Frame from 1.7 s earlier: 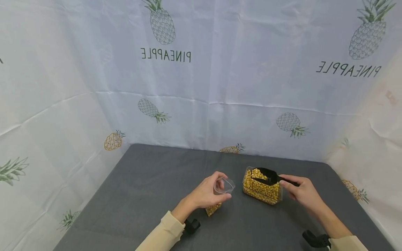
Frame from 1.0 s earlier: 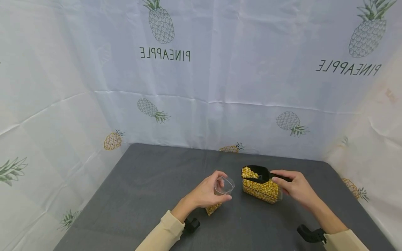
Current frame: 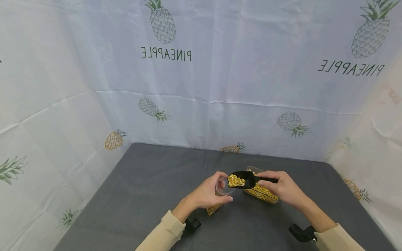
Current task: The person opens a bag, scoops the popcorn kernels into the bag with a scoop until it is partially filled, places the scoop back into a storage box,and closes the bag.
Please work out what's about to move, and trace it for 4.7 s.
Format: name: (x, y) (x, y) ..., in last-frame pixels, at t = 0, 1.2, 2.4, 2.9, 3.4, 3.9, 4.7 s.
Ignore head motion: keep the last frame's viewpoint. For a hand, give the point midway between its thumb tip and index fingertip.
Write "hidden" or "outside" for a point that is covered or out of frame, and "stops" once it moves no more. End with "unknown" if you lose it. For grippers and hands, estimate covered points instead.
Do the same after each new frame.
black plastic scoop: (247, 180) (239, 182) (239, 182) (238, 182) (240, 182) (252, 182) (271, 182)
left hand: (230, 189) (231, 189) (231, 190) (231, 190) (231, 190) (230, 190) (225, 182)
right hand: (258, 181) (249, 181) (247, 184) (246, 185) (249, 183) (262, 184) (280, 186)

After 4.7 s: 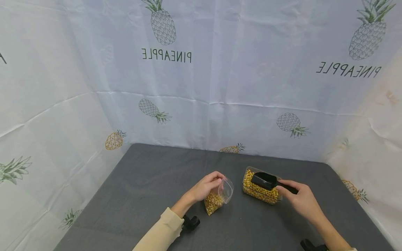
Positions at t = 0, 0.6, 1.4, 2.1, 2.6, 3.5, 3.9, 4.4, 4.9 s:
black plastic scoop: (270, 182) (271, 186) (271, 189) (274, 190) stops
left hand: (224, 182) (223, 184) (220, 179) (219, 176) (215, 175) (213, 181) stops
right hand: (279, 186) (279, 191) (282, 194) (250, 186) (231, 193) (239, 184) (238, 186) stops

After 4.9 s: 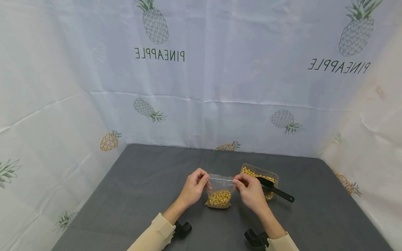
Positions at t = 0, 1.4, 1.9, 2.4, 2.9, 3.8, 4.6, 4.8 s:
left hand: (209, 180) (216, 183) (218, 184) (221, 186) (224, 186) (222, 187) (211, 185) (211, 186)

